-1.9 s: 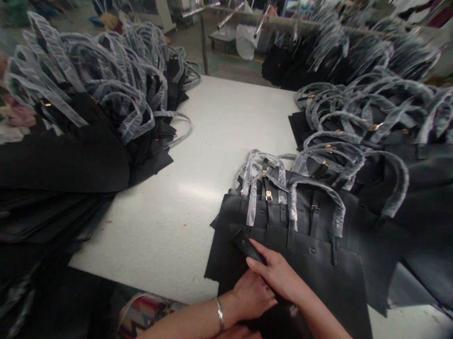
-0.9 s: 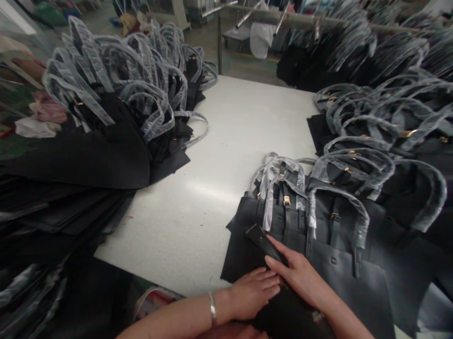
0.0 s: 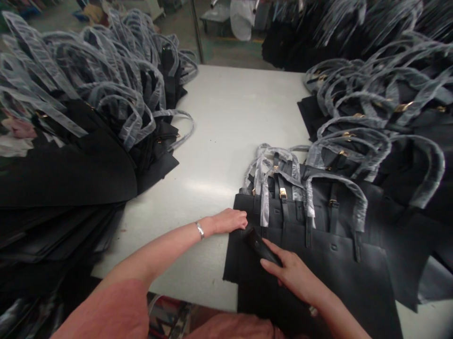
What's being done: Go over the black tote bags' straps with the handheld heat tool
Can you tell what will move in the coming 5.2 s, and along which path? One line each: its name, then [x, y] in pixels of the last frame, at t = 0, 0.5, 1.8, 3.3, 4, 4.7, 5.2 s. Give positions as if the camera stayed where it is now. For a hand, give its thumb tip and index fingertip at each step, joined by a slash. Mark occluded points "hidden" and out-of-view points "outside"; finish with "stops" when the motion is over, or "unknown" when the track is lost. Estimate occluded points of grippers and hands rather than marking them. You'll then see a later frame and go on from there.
black handheld heat tool: [277, 266] [276, 265] [327, 290] [315, 264] [402, 338] outside outside
black tote bag panel with wrapped handle and buckle strap: [319, 283] [319, 283] [319, 283] [319, 283] [316, 287] [377, 314] [312, 297]
left hand: [246, 226]/[242, 227] [248, 267]/[250, 262] [272, 250]/[274, 239] [283, 245]/[284, 243] [289, 228]/[284, 228] [377, 237]/[348, 217] [362, 299]/[364, 292]
right hand: [264, 259]/[261, 240] [258, 252]/[255, 236] [317, 286]/[315, 256] [303, 245]/[299, 230] [402, 320]/[392, 297] outside outside

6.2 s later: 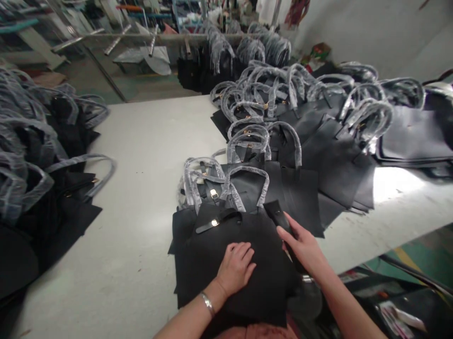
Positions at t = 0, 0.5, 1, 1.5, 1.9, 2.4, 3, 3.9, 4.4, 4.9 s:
black handheld heat tool: [290, 237] [256, 238] [234, 237] [227, 238] [235, 243] [247, 240] [262, 253] [264, 245] [274, 253] [271, 259]
left hand: [252, 265]/[255, 253] [252, 265]/[252, 256] [253, 266]/[252, 258] [254, 266]/[252, 260] [204, 239]/[208, 238] [216, 217]/[220, 210] [223, 226]/[229, 229] [232, 231]/[235, 234] [232, 234]/[235, 235] [235, 237]/[238, 235]
right hand: [276, 228]/[278, 214] [242, 233]/[242, 222] [221, 234]/[223, 219] [215, 235]/[216, 220] [221, 242]/[221, 226] [236, 240]/[238, 217] [249, 251]/[246, 229] [252, 240]/[251, 224] [259, 244]/[257, 227] [256, 254]/[252, 233]

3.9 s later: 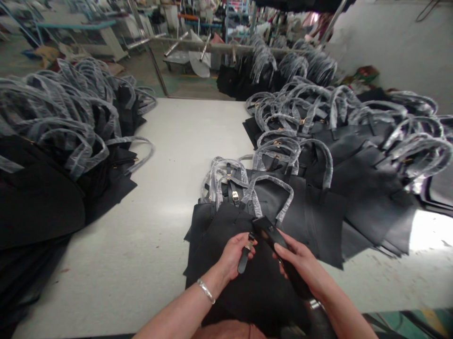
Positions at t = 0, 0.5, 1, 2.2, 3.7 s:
black handheld heat tool: [285, 256] [296, 267] [291, 272] [298, 262] [329, 313]
left hand: [252, 234]/[253, 238] [251, 237]/[254, 239] [254, 240]/[256, 240] [266, 257]/[265, 252] unknown
right hand: [276, 248]/[272, 233] [283, 253]/[278, 237] [279, 262]/[272, 242] [290, 256]/[288, 238] [322, 294]/[318, 277]

